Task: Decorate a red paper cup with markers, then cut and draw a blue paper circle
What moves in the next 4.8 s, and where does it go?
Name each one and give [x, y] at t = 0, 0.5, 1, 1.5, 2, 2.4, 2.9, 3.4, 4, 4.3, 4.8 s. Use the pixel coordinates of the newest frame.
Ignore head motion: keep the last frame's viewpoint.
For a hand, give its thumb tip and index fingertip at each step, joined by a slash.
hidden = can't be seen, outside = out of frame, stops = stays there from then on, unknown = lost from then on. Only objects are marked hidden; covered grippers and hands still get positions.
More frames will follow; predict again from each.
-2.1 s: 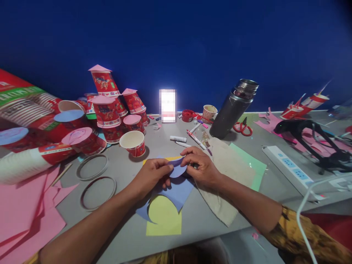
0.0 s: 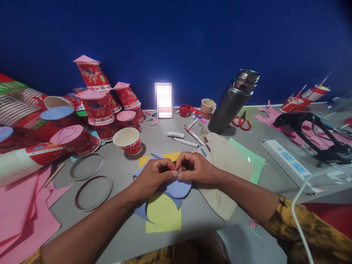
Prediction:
blue paper circle: [178, 186] [176, 179] [175, 183] [175, 170] [177, 172] [171, 163] [166, 159] [165, 158] [166, 158] [165, 157] [165, 151]
left hand: [180, 174]/[174, 175] [178, 165]/[171, 168] [179, 166]/[169, 170] [172, 159]/[169, 164] [178, 167]/[169, 169] [170, 159]/[164, 162] [164, 154]/[160, 159] [164, 153]/[161, 158] [166, 155]/[161, 158] [166, 155]/[160, 156] [166, 155]/[160, 153]
right hand: [177, 179]/[179, 170] [178, 169]/[179, 160] [174, 170]/[178, 163] [178, 160]/[183, 154] [180, 159]/[183, 153] [187, 147]/[187, 153] [181, 155]/[183, 160] [174, 165]/[179, 166] [177, 166]/[179, 166] [176, 175]/[178, 170] [174, 174]/[177, 168]

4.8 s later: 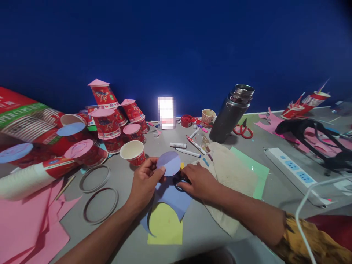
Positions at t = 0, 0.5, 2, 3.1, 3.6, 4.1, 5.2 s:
blue paper circle: [168, 164] [165, 163] [176, 185] [161, 197] [164, 190] stops
blue paper sheet with cut edge: [172, 195] [172, 195] [172, 195] [159, 186] [160, 181] [169, 191] [169, 191]
black-handled scissors: [179, 180] [184, 175] [184, 161] stops
white marker with red tip: [196, 145] [196, 145] [196, 145] [196, 145] [196, 145] [192, 143] [190, 166]
left hand: [169, 168]/[164, 165] [166, 167]/[160, 164] [158, 179]/[166, 174] [150, 211]/[151, 214] unknown
right hand: [178, 185]/[181, 179] [182, 176]/[184, 177] [182, 181]/[185, 182] [167, 195]/[166, 189] [163, 208]/[164, 207] [194, 144]/[198, 144] [189, 167]/[183, 161]

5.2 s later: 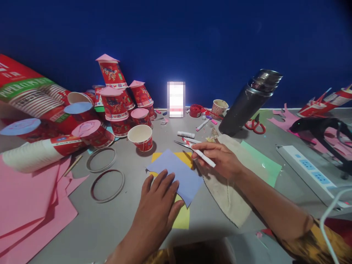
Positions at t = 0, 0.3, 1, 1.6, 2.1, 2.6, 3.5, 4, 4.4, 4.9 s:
blue paper circle: [175, 175] [175, 175] [175, 175] [175, 175] [174, 168] [172, 171] [179, 168] [174, 170] stops
blue paper sheet with cut edge: [178, 176] [178, 176] [171, 178] [170, 179] [169, 177] [101, 176] [118, 181] stops
light yellow paper sheet: [183, 213] [183, 213] [183, 213] [163, 226] [170, 218] [170, 218] [177, 188] [179, 185] stops
white marker with red tip: [201, 154] [199, 151] [188, 167] [189, 168] [192, 164] [191, 164] [196, 163] [197, 155] [196, 162] [188, 167]
left hand: [179, 197]/[179, 185] [174, 194]/[174, 194] [148, 171]/[150, 166] [158, 187]/[164, 187] [164, 189]/[169, 192] [94, 209]/[103, 192] [171, 202]/[173, 187] [177, 202]/[177, 186] [185, 200]/[178, 181] [184, 199]/[178, 182]
right hand: [200, 154]/[193, 148] [193, 159]/[193, 148] [180, 176]/[181, 169] [182, 171]/[180, 168] [184, 168]/[184, 165] [183, 172]/[183, 169] [188, 166]/[187, 165] [191, 158]/[188, 156] [188, 162]/[186, 162] [184, 169]/[181, 167]

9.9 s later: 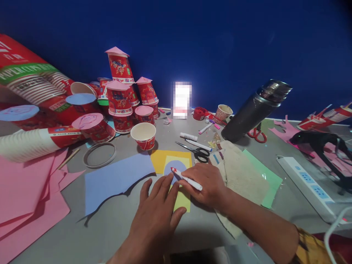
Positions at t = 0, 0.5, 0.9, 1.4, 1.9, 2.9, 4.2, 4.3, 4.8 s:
white marker with red tip: [187, 179] [188, 179] [189, 178] [189, 178] [195, 176] [193, 179] [194, 180] [194, 177] [189, 178]
right hand: [180, 182]/[181, 177] [180, 179]/[182, 176] [181, 178]/[184, 176] [181, 178]/[185, 176] [186, 174]/[190, 175] [186, 177]/[189, 178] [187, 176]/[188, 177] [188, 173]/[189, 176] [182, 180]/[182, 178]

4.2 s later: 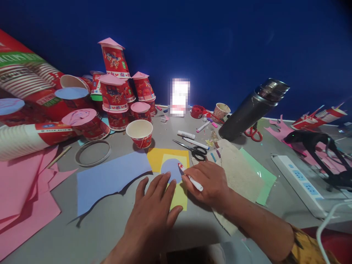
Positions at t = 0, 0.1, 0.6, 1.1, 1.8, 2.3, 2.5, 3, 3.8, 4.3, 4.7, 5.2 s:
white marker with red tip: [191, 178] [191, 175] [187, 177] [184, 175] stops
right hand: [184, 174]/[185, 176] [185, 172]/[186, 175] [179, 178]/[179, 177] [177, 177]/[177, 175] [176, 179]/[177, 176] stops

